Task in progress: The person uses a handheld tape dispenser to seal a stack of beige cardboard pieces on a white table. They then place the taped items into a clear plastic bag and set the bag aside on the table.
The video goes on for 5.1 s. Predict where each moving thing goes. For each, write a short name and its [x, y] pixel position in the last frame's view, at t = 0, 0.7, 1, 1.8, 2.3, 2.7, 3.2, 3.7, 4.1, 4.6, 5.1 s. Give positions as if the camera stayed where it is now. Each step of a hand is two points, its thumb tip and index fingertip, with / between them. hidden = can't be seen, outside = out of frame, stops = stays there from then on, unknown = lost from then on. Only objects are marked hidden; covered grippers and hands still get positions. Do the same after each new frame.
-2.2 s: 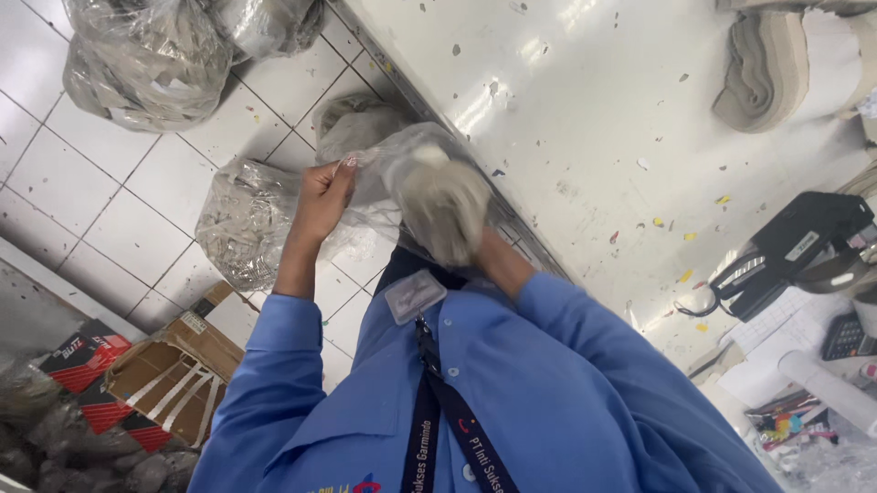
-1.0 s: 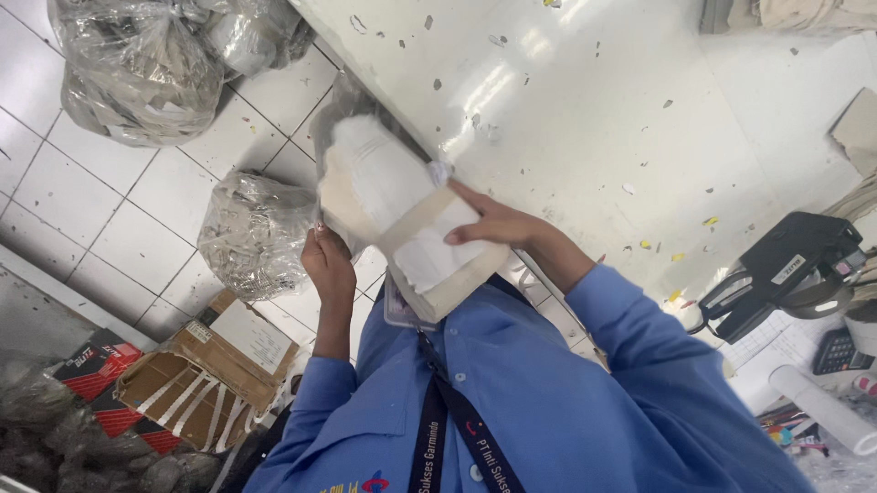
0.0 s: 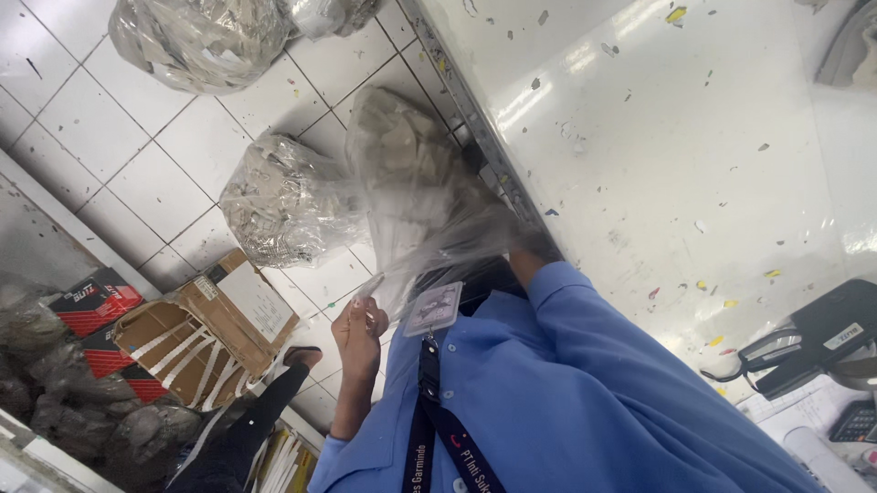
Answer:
clear plastic bag for bundles: [408, 185] [388, 199] [437, 164] [498, 140] [510, 127] [504, 161] [505, 144] [473, 141] [474, 142] [430, 152] [458, 125]
ruffled beige bundle: [851, 48] [851, 48] [851, 48] outside [506, 207] hidden hidden hidden hidden hidden hidden
long beige bundle with white wrap: hidden hidden hidden outside outside outside [816, 120] hidden hidden hidden hidden
thick folded beige bundle: hidden hidden hidden hidden hidden outside outside outside outside [523, 125] hidden
left hand: [355, 302]/[373, 326] [146, 223]/[220, 230] [300, 139]/[332, 177] [381, 115]/[387, 155] [390, 126]/[397, 166] [403, 137]/[406, 179] [403, 100]/[412, 144] [373, 130]/[385, 168] [384, 133]/[393, 176] [356, 132]/[363, 178] [379, 128]/[380, 170]
right hand: [464, 246]/[482, 237] [534, 274]/[556, 307] [533, 252]/[549, 245] outside [566, 214]/[552, 213] outside outside/[866, 110] outside outside [533, 186]/[608, 105] outside

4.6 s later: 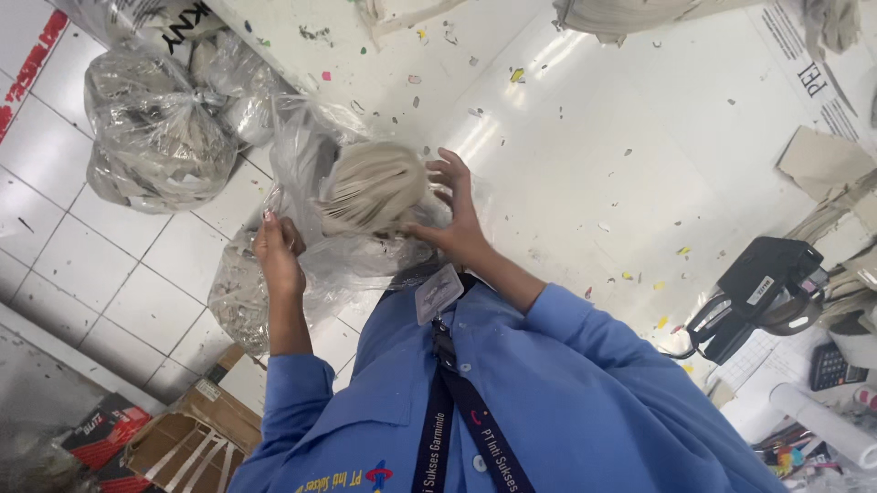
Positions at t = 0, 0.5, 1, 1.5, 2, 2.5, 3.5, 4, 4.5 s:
clear plastic bag for bundles: [336, 219] [356, 193] [360, 210] [338, 210] [327, 204] [352, 172] [362, 221] [329, 212] [358, 210]
stack of beige pieces with sticker: [630, 14] outside [547, 73] [523, 114] [340, 196] hidden hidden hidden hidden
banded beige bundle with white wrap: hidden hidden hidden hidden hidden outside [576, 76] [423, 262] hidden
left hand: [269, 219]/[284, 253] [289, 211]/[298, 243] [289, 217]/[299, 247] [253, 225]/[272, 246] [255, 227]/[276, 246] [281, 193]/[295, 223] [285, 236]/[304, 262] [268, 241]/[291, 268] [286, 226]/[307, 250]
right hand: [410, 228]/[451, 155] [632, 26]/outside [590, 138]/[619, 40] [535, 186]/[544, 87] [348, 225]/[367, 202] outside [555, 82]/[590, 77] [450, 231]/[434, 238] [430, 289]/[426, 283]

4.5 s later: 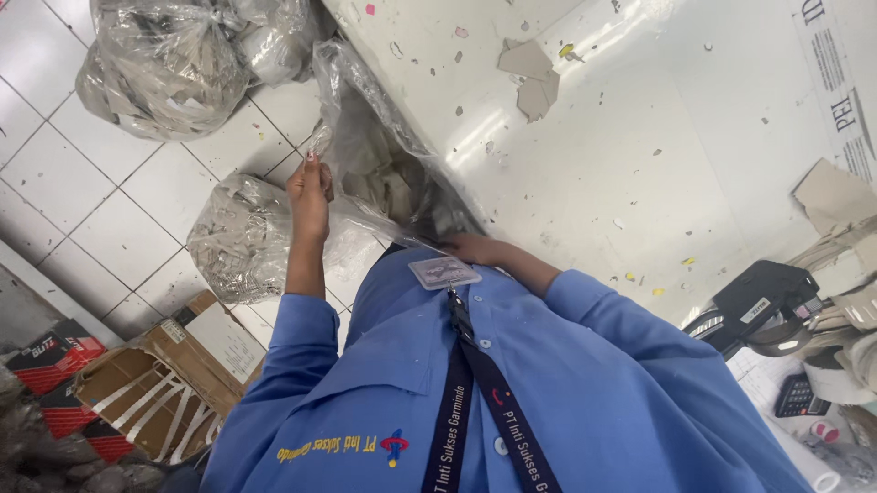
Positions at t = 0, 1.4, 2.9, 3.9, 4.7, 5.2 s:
clear plastic bag for bundles: [384, 157] [334, 158] [369, 225] [338, 132] [328, 165] [328, 165]
left hand: [308, 158]/[326, 188] [294, 107]/[315, 131] [309, 369]/[327, 385] [352, 146]/[345, 142] outside outside
right hand: [441, 254]/[436, 249] [543, 140]/[525, 119] [364, 378]/[372, 369] [527, 227]/[528, 216] [566, 103]/[558, 105] [564, 30]/[555, 38]

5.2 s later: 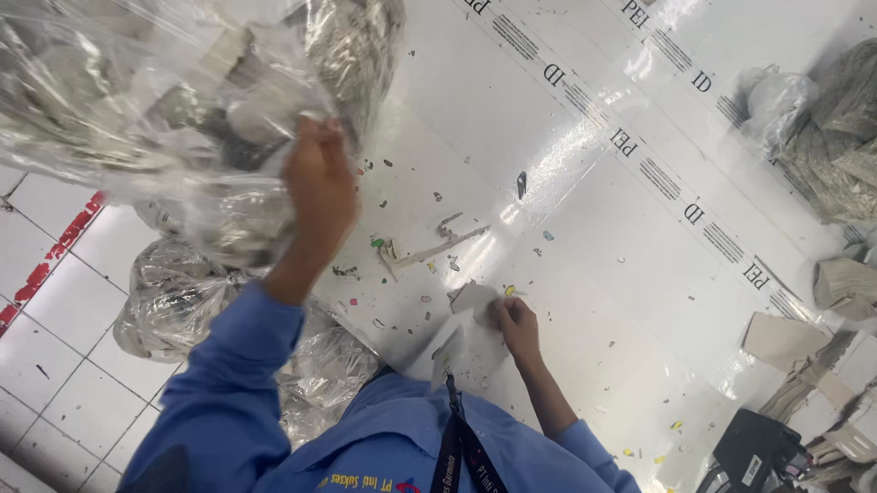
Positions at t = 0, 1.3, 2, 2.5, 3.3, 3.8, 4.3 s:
large clear bag full of beige pieces: [199, 103] [392, 203] stops
left hand: [330, 124]/[336, 140] [645, 482]/[651, 450] outside outside outside outside outside
right hand: [501, 310]/[496, 313] outside outside outside outside outside outside

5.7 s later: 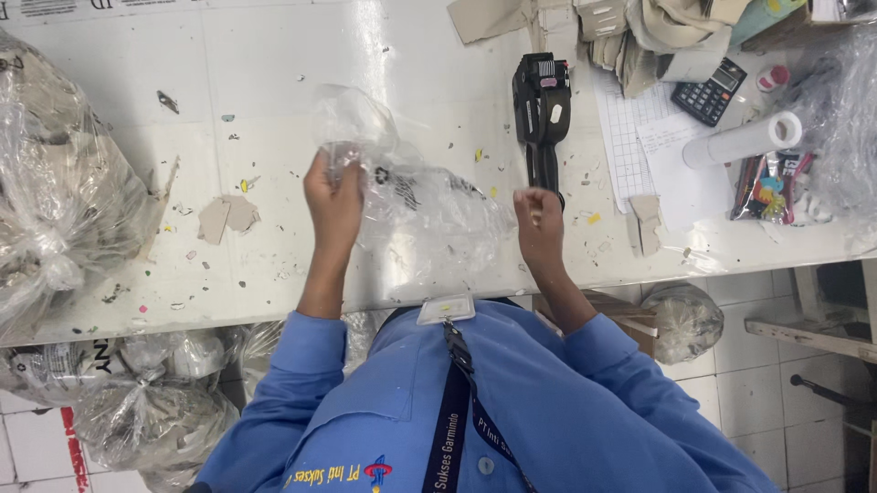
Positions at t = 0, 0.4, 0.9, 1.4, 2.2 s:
empty clear printed plastic bag: [418, 199] [410, 163] [330, 79] [314, 200] [299, 228]
black handheld tape dispenser: [541, 116] [541, 116] [541, 116] [535, 117] [631, 137]
left hand: [356, 166]/[358, 168] [264, 170]/[238, 136] [157, 96]/[135, 96] [281, 260]/[270, 246] [326, 285]/[261, 281]
right hand: [508, 210]/[518, 202] [545, 127]/[552, 123] outside [519, 148]/[532, 108] [611, 192]/[647, 160]

